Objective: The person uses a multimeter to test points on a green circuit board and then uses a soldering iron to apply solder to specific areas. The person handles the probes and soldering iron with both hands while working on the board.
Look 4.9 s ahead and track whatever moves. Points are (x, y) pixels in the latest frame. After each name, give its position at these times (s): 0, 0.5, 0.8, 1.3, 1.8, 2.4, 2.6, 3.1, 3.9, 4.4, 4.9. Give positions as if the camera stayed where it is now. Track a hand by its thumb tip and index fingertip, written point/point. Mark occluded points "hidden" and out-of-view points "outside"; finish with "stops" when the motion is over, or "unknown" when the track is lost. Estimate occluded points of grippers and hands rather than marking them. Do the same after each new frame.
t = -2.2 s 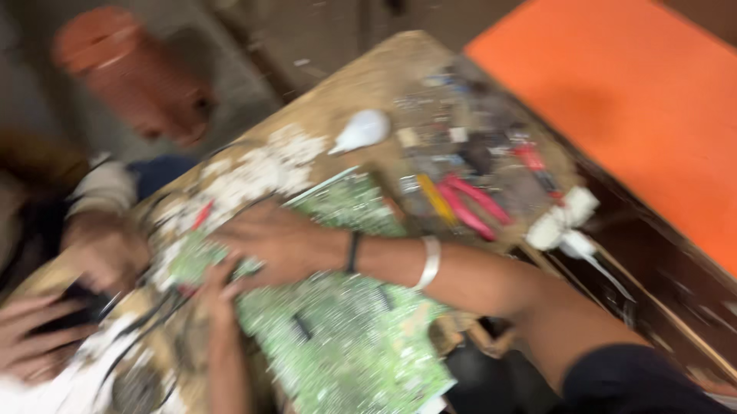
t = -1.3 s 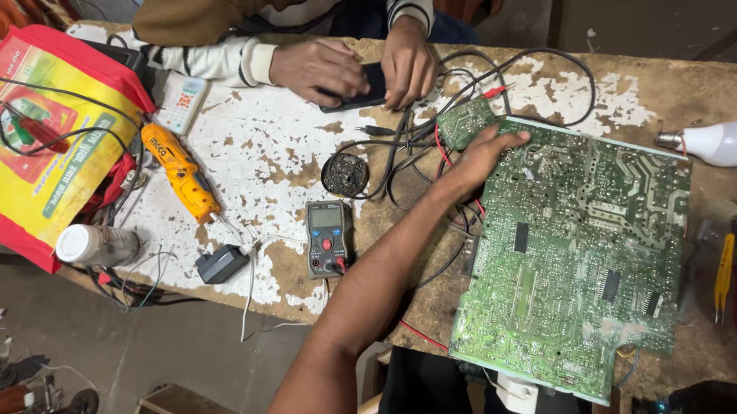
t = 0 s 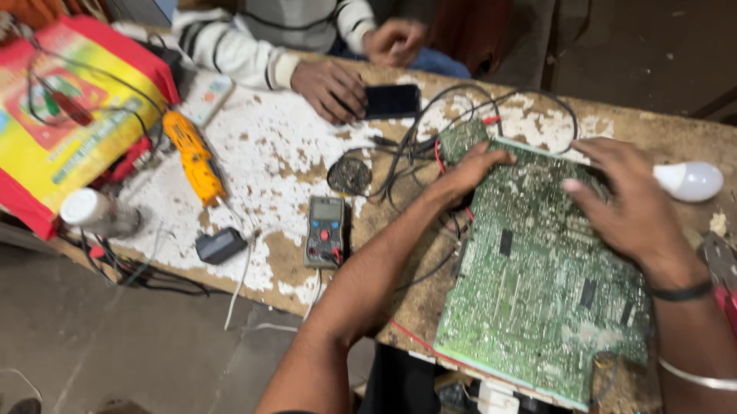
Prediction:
left hand: (514, 160)/(509, 152) (512, 154)/(511, 156) (517, 157)/(516, 155) (512, 157)/(514, 154) (503, 155)/(503, 151) (485, 156)/(481, 154) (479, 160)/(475, 157) (473, 140)/(474, 144) (506, 153)/(506, 150) (501, 152)/(501, 152) (504, 150)/(505, 147)
right hand: (570, 189)/(581, 147) (532, 179)/(542, 137) (534, 181)/(545, 139) (544, 182)/(560, 140) (541, 182)/(555, 138) (517, 187)/(525, 148) (517, 187)/(526, 148) (528, 174)/(546, 136) (541, 171)/(553, 139) (536, 170)/(547, 141) (543, 170)/(551, 143)

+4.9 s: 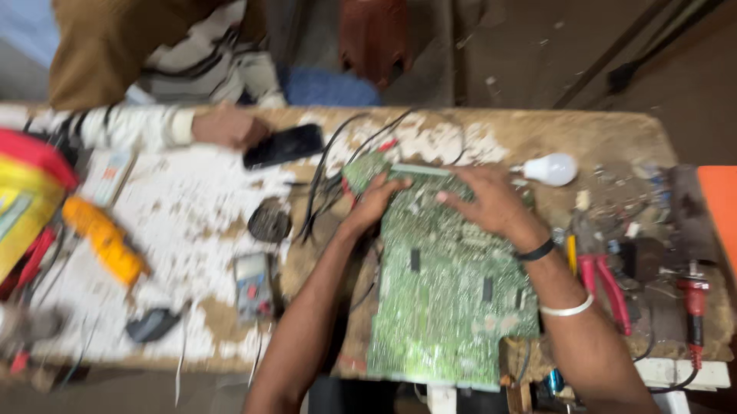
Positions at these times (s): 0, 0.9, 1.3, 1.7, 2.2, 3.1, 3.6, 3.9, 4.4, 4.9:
red multimeter probe: (386, 146) (386, 146) (386, 146) (386, 146) (386, 146) (388, 156) (373, 157) (367, 112) (423, 174) (396, 167)
black multimeter probe: hidden hidden hidden hidden hidden hidden hidden hidden (439, 197) (423, 201)
left hand: (409, 179)/(412, 173) (354, 142)/(350, 134) (358, 151)/(347, 150) (364, 161)/(361, 159) (342, 155)/(340, 150) (339, 172)/(343, 166) (345, 176)/(341, 173) (356, 142)/(353, 133) (421, 194)/(442, 185) (399, 174)/(408, 159)
right hand: (441, 197)/(445, 169) (437, 195)/(445, 164) (429, 192)/(438, 160) (428, 194)/(435, 162) (434, 191)/(445, 163) (432, 191)/(442, 163) (432, 193)/(442, 165) (435, 194)/(444, 167) (459, 197)/(444, 167) (450, 184)/(441, 170)

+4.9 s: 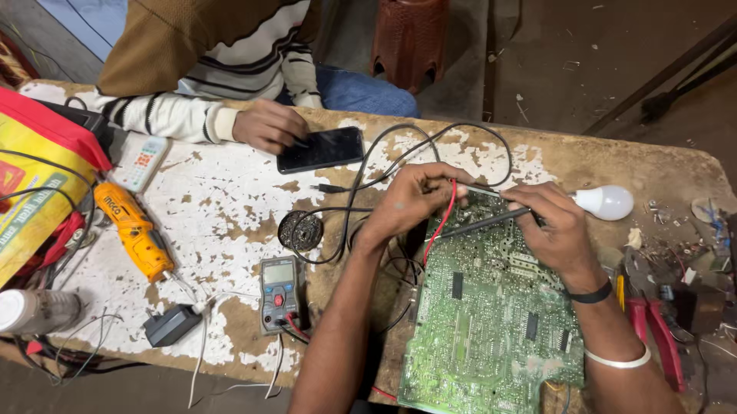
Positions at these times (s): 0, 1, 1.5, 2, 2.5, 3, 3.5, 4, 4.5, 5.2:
red multimeter probe: (454, 184) (470, 172) (504, 179) (492, 181) (483, 181) (480, 177) (472, 169) (469, 168) (463, 160) (497, 168)
black multimeter probe: (484, 223) (538, 242) (551, 248) (621, 227) (601, 213) (604, 216) (594, 218) (597, 217) (565, 190) (562, 202)
left hand: (462, 193)/(473, 178) (478, 199)/(458, 194) (509, 225)/(485, 205) (508, 205)/(498, 194) (500, 216)/(495, 203) (496, 211)/(487, 197) (488, 208)/(479, 193) (485, 205)/(476, 194) (483, 191)/(474, 174) (512, 203)/(514, 180)
right hand: (516, 209)/(508, 193) (529, 197)/(525, 170) (529, 197)/(517, 177) (572, 189)/(536, 184) (564, 206)/(532, 203) (552, 217)/(545, 216) (550, 221)/(543, 218) (549, 214)/(542, 211) (572, 195)/(569, 194) (556, 205)/(558, 200)

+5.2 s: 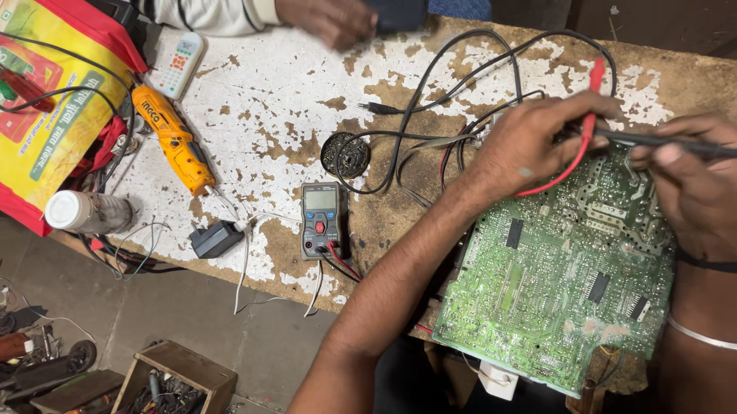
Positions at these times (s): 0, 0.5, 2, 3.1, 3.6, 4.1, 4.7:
red multimeter probe: (593, 92) (564, 78) (536, 76) (524, 106) (528, 107) (535, 105) (552, 113)
black multimeter probe: (674, 144) (647, 137) outside (680, 144) (676, 146) (679, 146) (670, 152)
left hand: (604, 142)/(616, 110) (585, 131)/(589, 89) (523, 62)/(529, 71) (522, 73)/(517, 97) (526, 71)/(526, 94) (533, 74)/(533, 96) (578, 126)/(576, 131)
right hand: (665, 146)/(669, 140) (680, 149)/(684, 137) (709, 128)/(660, 113) (609, 140)/(617, 132) (608, 141)/(617, 133) (608, 141)/(616, 132) (604, 147)/(611, 136)

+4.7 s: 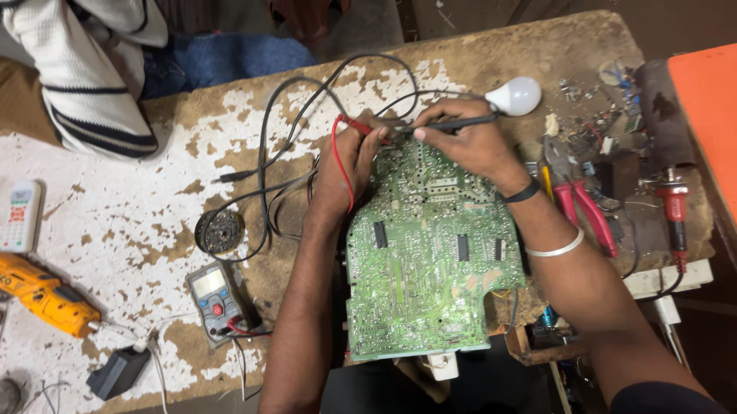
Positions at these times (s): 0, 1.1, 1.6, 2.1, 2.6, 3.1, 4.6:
black multimeter probe: (461, 122) (452, 124) (442, 120) (443, 125) (441, 120) (472, 110) (456, 141)
right hand: (416, 137)/(419, 126) (410, 137)/(414, 129) (409, 133)/(413, 126) (416, 136)/(417, 128) (413, 135)/(412, 127) (427, 138)/(428, 130) (413, 171)/(415, 166)

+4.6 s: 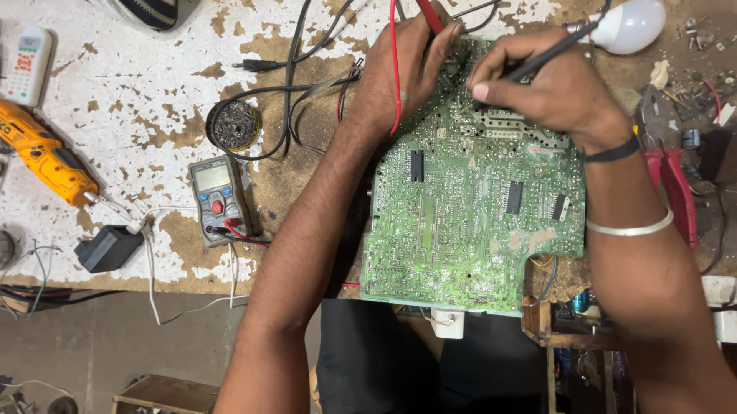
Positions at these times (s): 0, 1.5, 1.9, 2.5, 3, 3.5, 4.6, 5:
red multimeter probe: (428, 14) (424, 5) (427, 3) (428, 3) (418, 3) (415, 4) (413, 10) (412, 4)
black multimeter probe: (541, 59) (527, 53) (532, 45) (531, 49) (526, 47) (529, 42) (526, 49) (531, 43)
left hand: (451, 33)/(444, 28) (448, 32)/(432, 42) (447, 29)/(438, 34) (449, 30)/(438, 36) (446, 27)/(434, 32) (445, 27)/(434, 35) (448, 25)/(445, 28) (450, 27)/(447, 32)
right hand: (474, 93)/(478, 87) (478, 80)/(473, 71) (479, 75)/(472, 66) (479, 76)/(474, 66) (472, 77)/(471, 69) stops

